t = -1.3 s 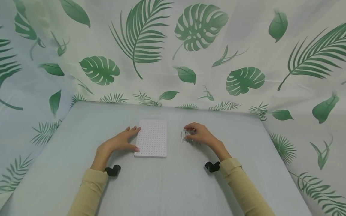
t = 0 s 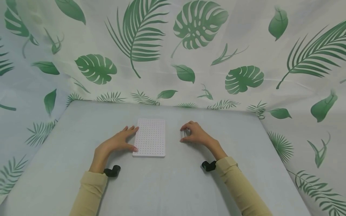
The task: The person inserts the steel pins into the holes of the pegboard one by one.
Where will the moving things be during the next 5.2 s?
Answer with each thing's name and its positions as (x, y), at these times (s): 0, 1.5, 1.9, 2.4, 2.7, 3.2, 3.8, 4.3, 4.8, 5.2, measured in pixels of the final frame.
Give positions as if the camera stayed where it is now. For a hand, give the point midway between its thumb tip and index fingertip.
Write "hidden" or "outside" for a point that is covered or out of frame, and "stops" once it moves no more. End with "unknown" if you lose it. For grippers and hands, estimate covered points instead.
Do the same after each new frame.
steel pin: (181, 135) (180, 130) (178, 128) (173, 127) (169, 126) (165, 125) (160, 124) (157, 124) stops
right hand: (187, 135) (186, 130) (184, 128) (179, 127) (175, 125) (171, 123) (166, 121) (165, 122) stops

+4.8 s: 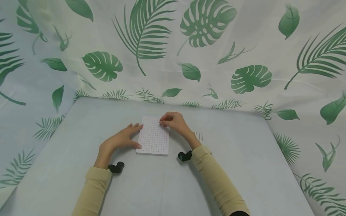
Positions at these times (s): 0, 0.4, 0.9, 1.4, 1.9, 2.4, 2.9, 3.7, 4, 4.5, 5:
right hand: (166, 122) (167, 122) (173, 123) (179, 127) (186, 130) (191, 131) (191, 133) (192, 132) (192, 129) (190, 129) (187, 128)

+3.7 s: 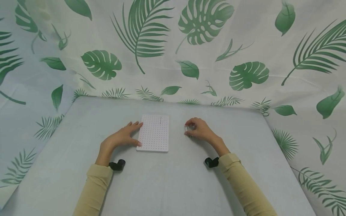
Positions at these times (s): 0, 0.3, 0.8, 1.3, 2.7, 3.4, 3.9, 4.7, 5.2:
steel pin: (185, 129) (185, 127) (183, 126) (181, 125) (169, 123) (163, 121) (161, 121) stops
right hand: (191, 129) (191, 127) (189, 127) (187, 125) (176, 122) (170, 119) stops

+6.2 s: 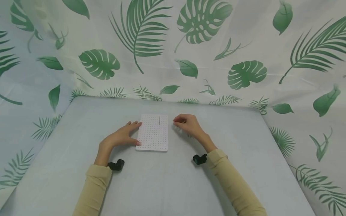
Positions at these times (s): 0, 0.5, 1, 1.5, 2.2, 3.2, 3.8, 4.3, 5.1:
steel pin: hidden hidden hidden (187, 130) (187, 130) (186, 127) (182, 125) (177, 124) (169, 123)
right hand: (180, 122) (187, 124) (193, 126) (193, 130) (193, 131) (193, 127) (188, 125) (183, 124) (176, 123)

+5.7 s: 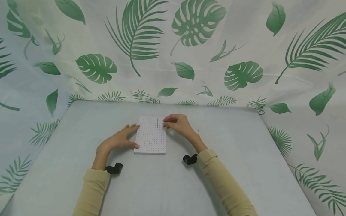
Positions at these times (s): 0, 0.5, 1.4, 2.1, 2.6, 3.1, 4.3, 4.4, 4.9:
right hand: (170, 123) (166, 123) (163, 124) (164, 126) (171, 126) (180, 128) (196, 130) (197, 130) (205, 132)

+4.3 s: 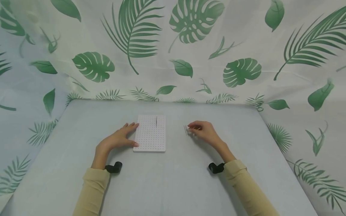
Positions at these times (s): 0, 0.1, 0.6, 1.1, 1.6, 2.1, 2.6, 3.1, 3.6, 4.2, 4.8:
steel pin: (198, 132) (198, 132) (198, 132) (198, 132) (198, 131) (199, 130) (200, 128) (198, 128) (193, 128) (188, 128) (183, 127)
right hand: (195, 128) (196, 128) (204, 129) (205, 132) (204, 132) (206, 130) (206, 128) (204, 128) (199, 128) (194, 128) (189, 128)

